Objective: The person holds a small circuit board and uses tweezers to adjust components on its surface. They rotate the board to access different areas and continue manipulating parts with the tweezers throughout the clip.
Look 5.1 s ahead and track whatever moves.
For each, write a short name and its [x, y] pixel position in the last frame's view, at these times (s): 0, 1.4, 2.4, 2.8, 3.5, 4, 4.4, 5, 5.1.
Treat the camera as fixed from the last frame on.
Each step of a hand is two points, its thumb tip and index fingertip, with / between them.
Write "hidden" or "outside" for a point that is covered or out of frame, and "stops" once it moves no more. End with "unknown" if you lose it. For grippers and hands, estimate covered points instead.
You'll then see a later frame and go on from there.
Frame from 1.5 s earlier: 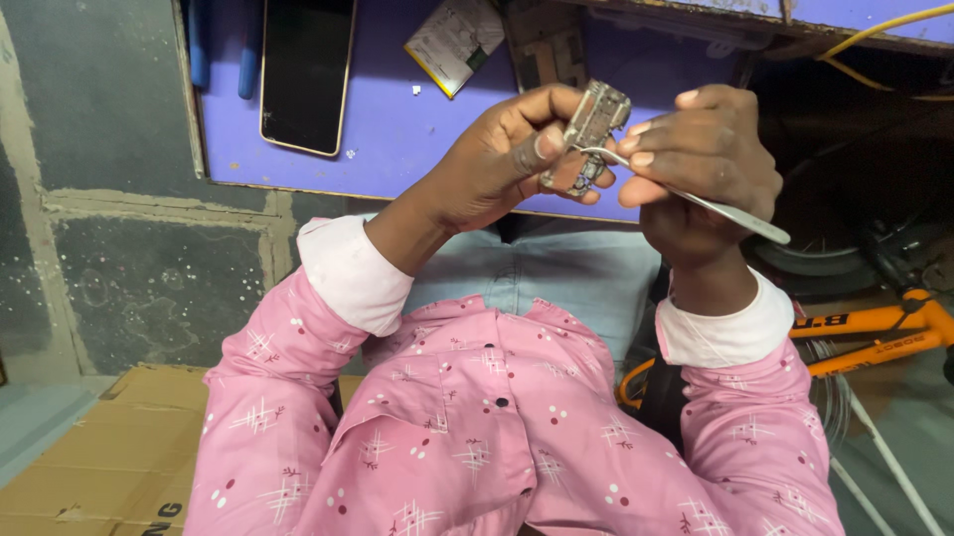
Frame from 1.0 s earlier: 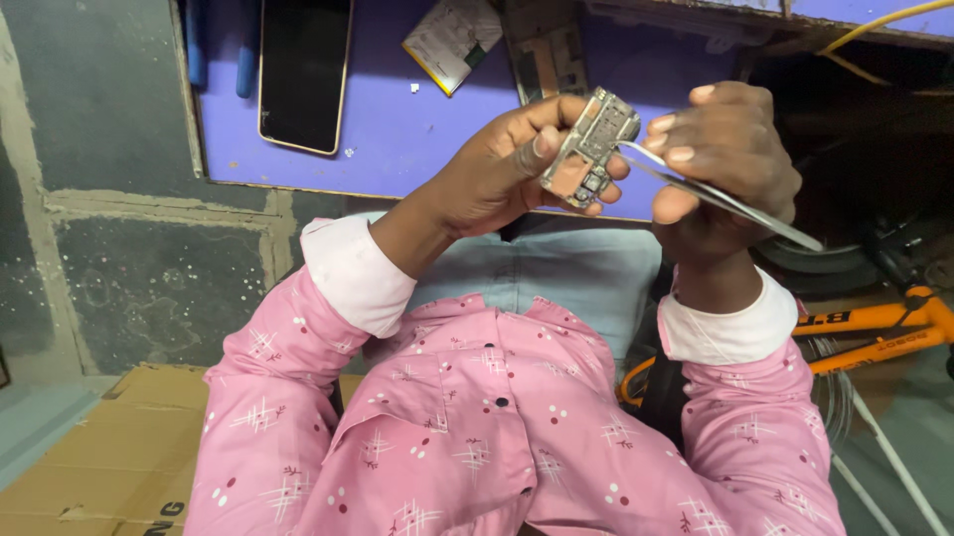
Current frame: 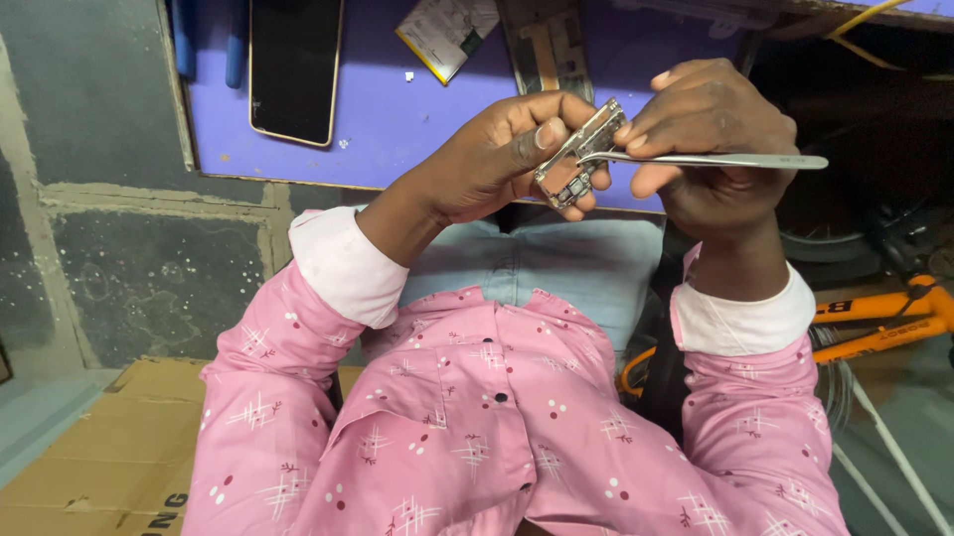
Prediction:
small circuit board: [580, 153] [576, 121] [580, 125] [579, 117] [576, 116] [581, 107] [573, 105] [583, 120] [585, 128]
curved metal tweezers: [704, 159] [689, 202] [660, 204] [654, 207] [679, 189] [688, 199] [667, 192] [676, 189] [676, 192]
small copper foil strip: [559, 177] [560, 159] [562, 163] [572, 157] [579, 156] [583, 148] [575, 148] [574, 162] [573, 166]
left hand: [549, 127]/[598, 136] [526, 132]/[585, 90] [528, 136]/[587, 97] [533, 142]/[586, 79] [545, 153]/[591, 73] [546, 143]/[600, 58] [535, 140]/[590, 52] [543, 142]/[607, 75] [544, 140]/[610, 87]
right hand: [626, 192]/[641, 145] [615, 193]/[661, 163] [590, 195]/[638, 171] [589, 189]/[638, 177] [612, 185]/[661, 157] [615, 201]/[680, 169] [599, 178]/[655, 157] [600, 189]/[646, 164] [603, 196]/[645, 166]

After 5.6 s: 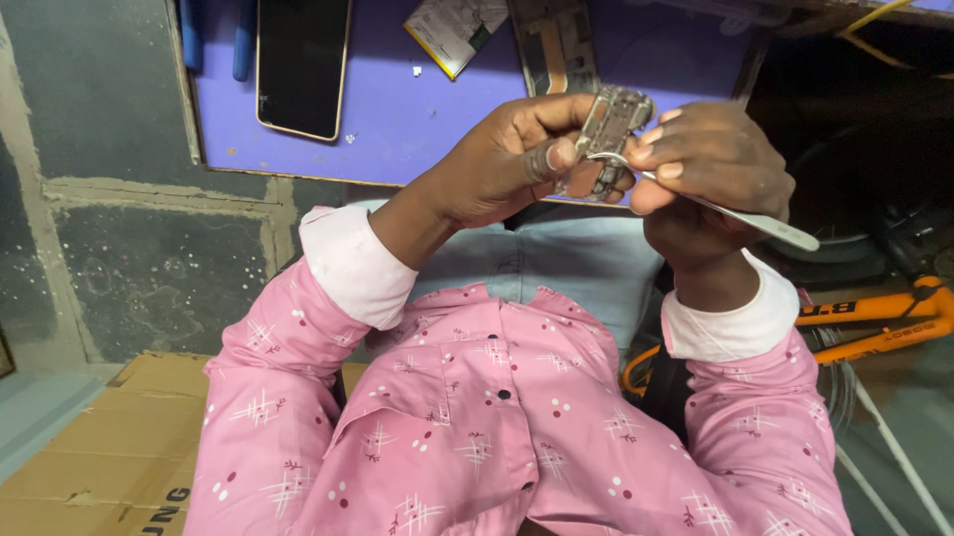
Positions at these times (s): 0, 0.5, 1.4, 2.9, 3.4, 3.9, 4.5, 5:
small circuit board: [605, 143] [598, 138] [613, 173] [572, 94] [590, 124] [595, 127] [601, 135] [590, 106]
curved metal tweezers: [707, 199] [700, 191] [704, 198] [736, 171] [729, 160] [715, 164] [714, 172] [696, 200]
small copper foil strip: [583, 179] [574, 172] [594, 209] [557, 133] [566, 160] [571, 165] [574, 172] [566, 175]
left hand: [565, 150]/[622, 127] [545, 134]/[622, 116] [587, 190]/[638, 154] [530, 104]/[598, 59] [541, 130]/[611, 108] [549, 137]/[613, 108] [561, 140]/[616, 110] [543, 106]/[605, 84]
right hand: [633, 203]/[673, 172] [622, 194]/[673, 155] [627, 192]/[676, 167] [670, 153]/[725, 127] [648, 192]/[711, 130] [641, 192]/[703, 139] [631, 190]/[690, 156] [608, 219]/[659, 183]

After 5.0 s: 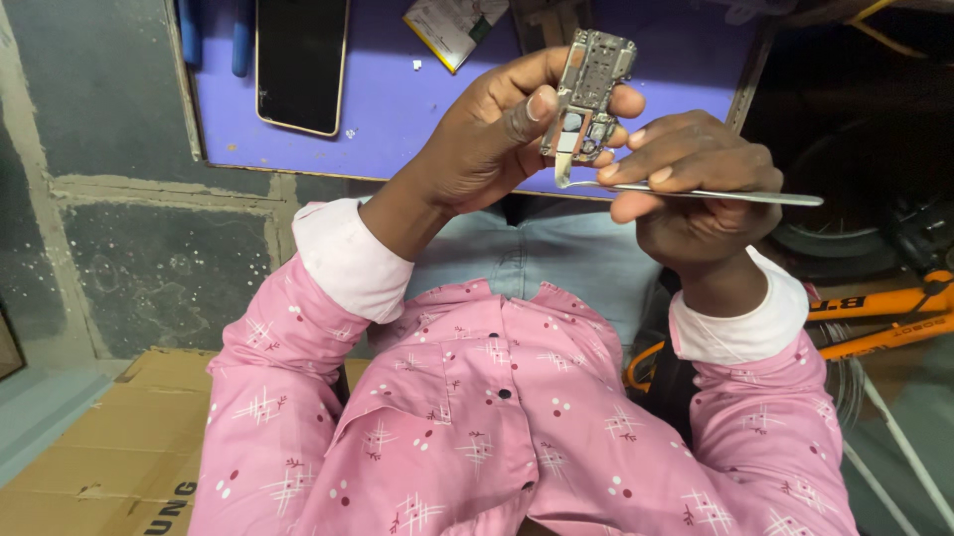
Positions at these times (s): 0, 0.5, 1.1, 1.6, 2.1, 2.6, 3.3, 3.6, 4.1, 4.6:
small circuit board: [587, 97] [585, 88] [492, 14] [544, 42] [564, 51] [570, 61] [578, 70] [575, 73] [521, 26] [549, 49]
curved metal tweezers: [696, 194] [727, 175] [676, 169] [697, 164] [656, 171] [670, 178] [681, 172] [665, 186] [726, 128] [723, 141]
small copper foil strip: [563, 168] [578, 164] [500, 60] [549, 115] [569, 131] [576, 138] [586, 144] [568, 155] [617, 109] hidden
left hand: [539, 97]/[603, 75] [534, 93]/[596, 59] outside [497, 44]/[548, 15] [517, 62]/[569, 30] [529, 77]/[575, 39] [537, 85]/[582, 43] [525, 87]/[577, 49] [463, 26]/[520, 3] [505, 62]/[552, 29]
right hand: [606, 214]/[658, 177] [638, 196]/[696, 154] [599, 194]/[646, 164] [622, 166]/[700, 129] [591, 174]/[648, 147] [596, 177]/[645, 155] [611, 170]/[661, 149] [597, 169]/[647, 158] [654, 141]/[717, 104] [658, 146]/[722, 110]

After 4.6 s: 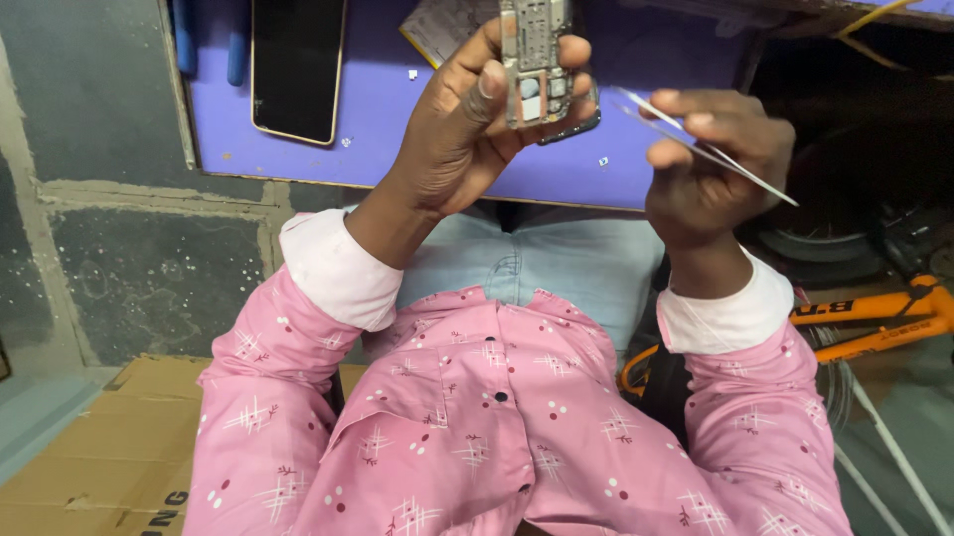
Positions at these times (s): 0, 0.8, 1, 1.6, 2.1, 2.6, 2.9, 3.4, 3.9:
small circuit board: [535, 60] [561, 97] [559, 93] [567, 102] [565, 104] [567, 104] [572, 109] [566, 124] [553, 99]
curved metal tweezers: [707, 149] [668, 176] [663, 175] [662, 183] [668, 181] [687, 168] [698, 159] [831, 88] [705, 171]
left hand: [492, 73]/[539, 40] [555, 154]/[542, 63] [557, 153]/[539, 63] [574, 160]/[550, 48] [575, 161]/[549, 54] [574, 160]/[548, 56] [578, 162]/[557, 55] [566, 169]/[561, 62] [556, 152]/[540, 41]
right hand: [643, 154]/[705, 118] [609, 169]/[662, 147] [606, 165]/[662, 147] [618, 162]/[665, 149] [619, 166]/[666, 149] [637, 161]/[683, 139] [659, 152]/[700, 134] [812, 57]/[806, 73] [649, 169]/[698, 143]

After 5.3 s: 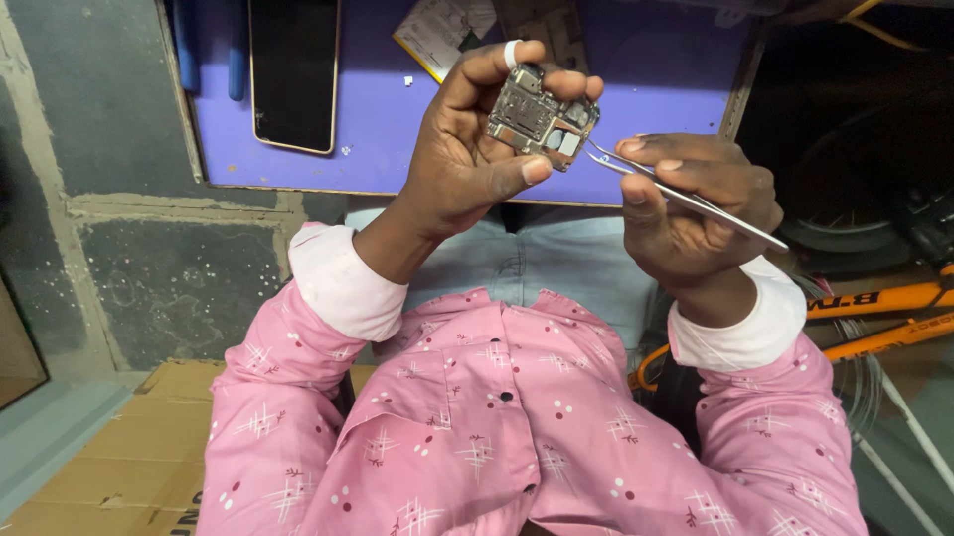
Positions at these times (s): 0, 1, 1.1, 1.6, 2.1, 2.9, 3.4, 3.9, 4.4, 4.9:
small circuit board: [541, 118] [543, 125] [537, 114] [538, 118] [539, 115] [541, 126] [555, 141] [560, 148] [559, 144] [550, 139]
curved metal tweezers: [687, 198] [698, 217] [690, 224] [683, 204] [654, 209] [673, 214] [684, 220] [696, 213] [770, 173] [723, 82]
left hand: [544, 167]/[528, 66] [545, 175]/[531, 71] [539, 167]/[529, 59] [537, 168]/[535, 57] [539, 169]/[531, 56] [541, 177]/[545, 64] [538, 185]/[571, 82] [538, 191]/[579, 94] [529, 188]/[569, 95] [527, 182]/[571, 79]
right hand: [625, 183]/[677, 159] [638, 185]/[689, 178] [629, 207]/[690, 187] [616, 198]/[671, 168] [596, 198]/[655, 184] [605, 193]/[662, 188] [616, 207]/[673, 191] [631, 194]/[690, 183] [714, 152]/[777, 142] [669, 60]/[726, 50]

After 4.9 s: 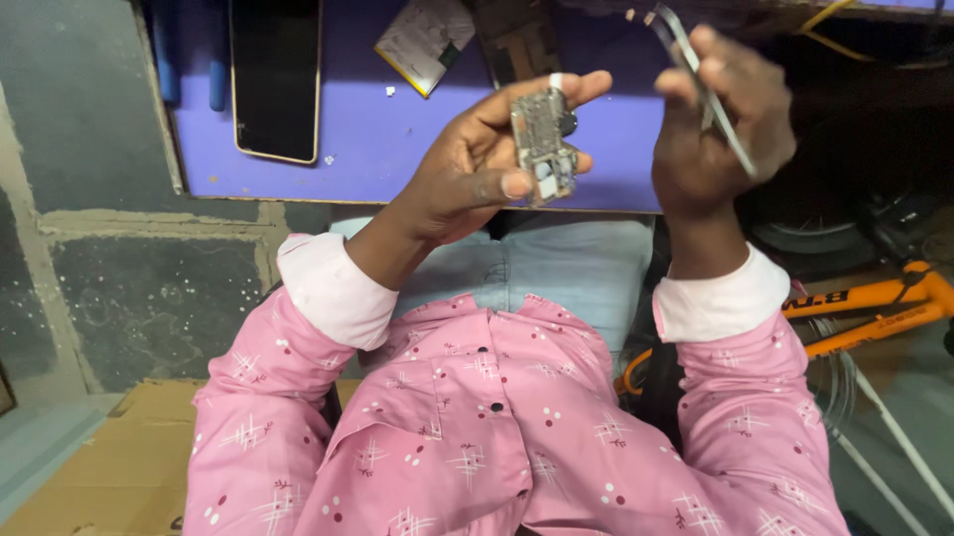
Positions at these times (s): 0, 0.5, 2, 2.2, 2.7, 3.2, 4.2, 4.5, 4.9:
small circuit board: [544, 144] [526, 120] [542, 136] [545, 134] [555, 138] [533, 99] [531, 104] [522, 89] [527, 102]
curved metal tweezers: [707, 91] [662, 148] [663, 191] [663, 186] [670, 172] [647, 188] [638, 209] [599, 242] [655, 190]
left hand: [524, 185]/[563, 86] [507, 166]/[537, 49] [521, 185]/[544, 93] [521, 186]/[547, 95] [532, 187]/[554, 96] [510, 145]/[530, 61] [520, 155]/[519, 52] [515, 136]/[513, 41] [515, 153]/[514, 50]
right hand: [656, 70]/[709, 61] [609, 141]/[661, 125] [603, 214]/[651, 168] [604, 209]/[650, 166] [620, 194]/[654, 163] [591, 199]/[643, 164] [584, 193]/[646, 185] [558, 236]/[598, 221] [608, 201]/[657, 171]

